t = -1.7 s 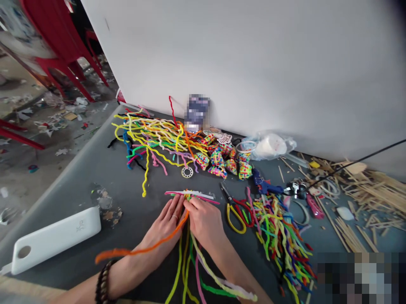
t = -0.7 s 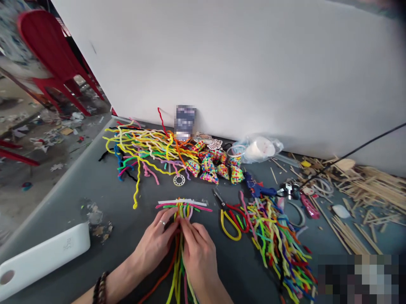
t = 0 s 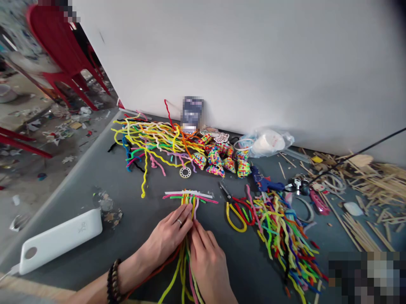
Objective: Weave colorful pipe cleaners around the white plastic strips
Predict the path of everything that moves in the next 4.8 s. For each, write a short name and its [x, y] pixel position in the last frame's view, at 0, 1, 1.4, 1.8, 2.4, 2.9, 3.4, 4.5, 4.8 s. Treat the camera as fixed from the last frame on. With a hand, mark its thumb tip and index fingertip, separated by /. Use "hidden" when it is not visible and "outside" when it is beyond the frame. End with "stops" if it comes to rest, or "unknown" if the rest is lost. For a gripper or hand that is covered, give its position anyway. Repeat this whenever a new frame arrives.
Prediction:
right hand: [197, 241]/[189, 226] [200, 254]/[188, 243] [212, 215]/[199, 203] [210, 210]/[200, 200] [199, 218]/[193, 213] [198, 237]/[192, 235] [190, 229]/[189, 234] [203, 222]/[197, 220] [205, 210]/[204, 210]

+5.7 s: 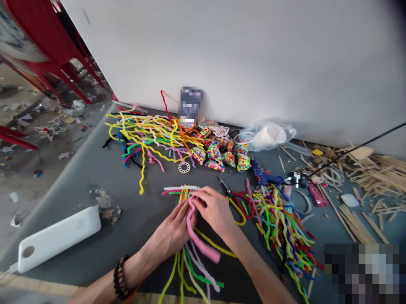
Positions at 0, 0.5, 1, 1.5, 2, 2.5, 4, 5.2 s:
left hand: [189, 224]/[196, 212] [189, 221]/[197, 210] [187, 219]/[197, 208] [182, 213]/[191, 212] [181, 212]/[189, 212] [182, 210]/[189, 211] [178, 212]/[188, 212] [183, 215]/[198, 198]
right hand: [195, 198]/[190, 197] [199, 188]/[198, 189] [199, 189]/[199, 188] [197, 223]/[189, 220] [190, 217]/[187, 213] [192, 218]/[187, 216] [188, 232]/[188, 232] [193, 187]/[191, 188]

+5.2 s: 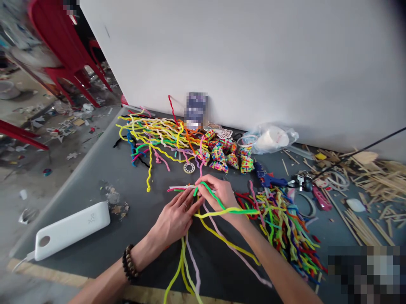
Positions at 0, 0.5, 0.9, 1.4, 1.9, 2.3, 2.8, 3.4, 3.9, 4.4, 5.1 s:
left hand: [188, 214]/[202, 197] [190, 214]/[203, 197] [190, 214]/[203, 197] [188, 214]/[203, 198] [189, 214]/[200, 199] [189, 213]/[199, 198] [184, 210]/[193, 203] [188, 209]/[194, 205] [188, 216]/[201, 214] [188, 219]/[200, 215] [190, 217]/[202, 208]
right hand: [198, 185]/[197, 186] [195, 165]/[200, 168] [197, 168]/[192, 159] [197, 160]/[201, 148] [196, 189]/[198, 195] [197, 186]/[196, 191] [194, 203]/[194, 205] [201, 218]/[197, 219] [208, 217]/[200, 215] [206, 221]/[198, 217] [215, 214]/[203, 212]

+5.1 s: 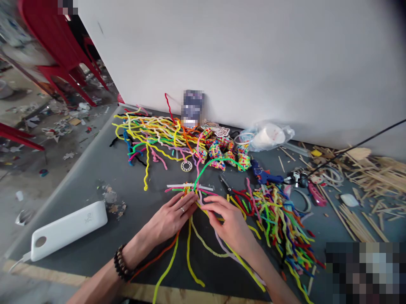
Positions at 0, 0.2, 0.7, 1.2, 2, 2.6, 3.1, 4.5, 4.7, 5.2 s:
left hand: [188, 215]/[199, 206] [187, 215]/[198, 207] [175, 209]/[195, 202] [173, 204]/[192, 193] [178, 211]/[198, 198] [183, 211]/[198, 197] [183, 212]/[194, 200] [176, 209]/[187, 195] stops
right hand: [212, 212]/[201, 210] [206, 217]/[198, 213] [209, 218]/[199, 204] [203, 224]/[197, 219] [203, 234]/[198, 236] [204, 217]/[201, 195] [192, 193]/[185, 192] [193, 187]/[190, 190] [192, 187]/[193, 192] [210, 237]/[194, 218]

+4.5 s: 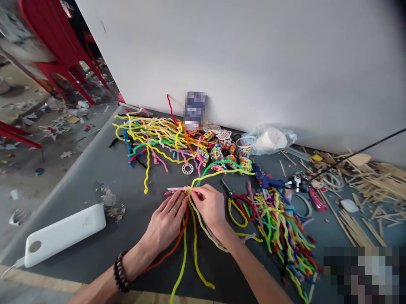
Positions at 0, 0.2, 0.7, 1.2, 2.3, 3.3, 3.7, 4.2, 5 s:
right hand: [194, 191]/[191, 193] [193, 191]/[194, 196] [212, 243]/[195, 223] [203, 236]/[190, 224] [194, 175]/[195, 176] [191, 172]/[195, 172] [187, 217]/[184, 220] [190, 212]/[184, 213] [196, 183]/[194, 183]

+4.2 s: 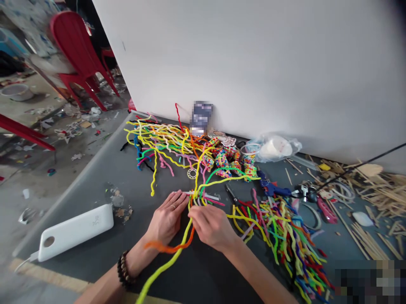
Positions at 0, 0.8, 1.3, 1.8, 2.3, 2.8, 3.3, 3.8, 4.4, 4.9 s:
left hand: [177, 211]/[191, 198] [181, 218]/[195, 208] [186, 216]/[196, 199] [186, 215]/[195, 198] [187, 231]/[206, 218] [189, 239]/[203, 231] [194, 252]/[201, 252] [189, 259]/[194, 267] [193, 222]/[197, 221] [192, 229]/[207, 215]
right hand: [195, 215]/[189, 216] [201, 188]/[198, 187] [196, 175]/[195, 176] [203, 186]/[208, 177] [210, 250]/[208, 228] [216, 256]/[207, 234] [212, 258]/[212, 234] [214, 256]/[212, 235] [214, 268]/[203, 242] [225, 272]/[219, 246]

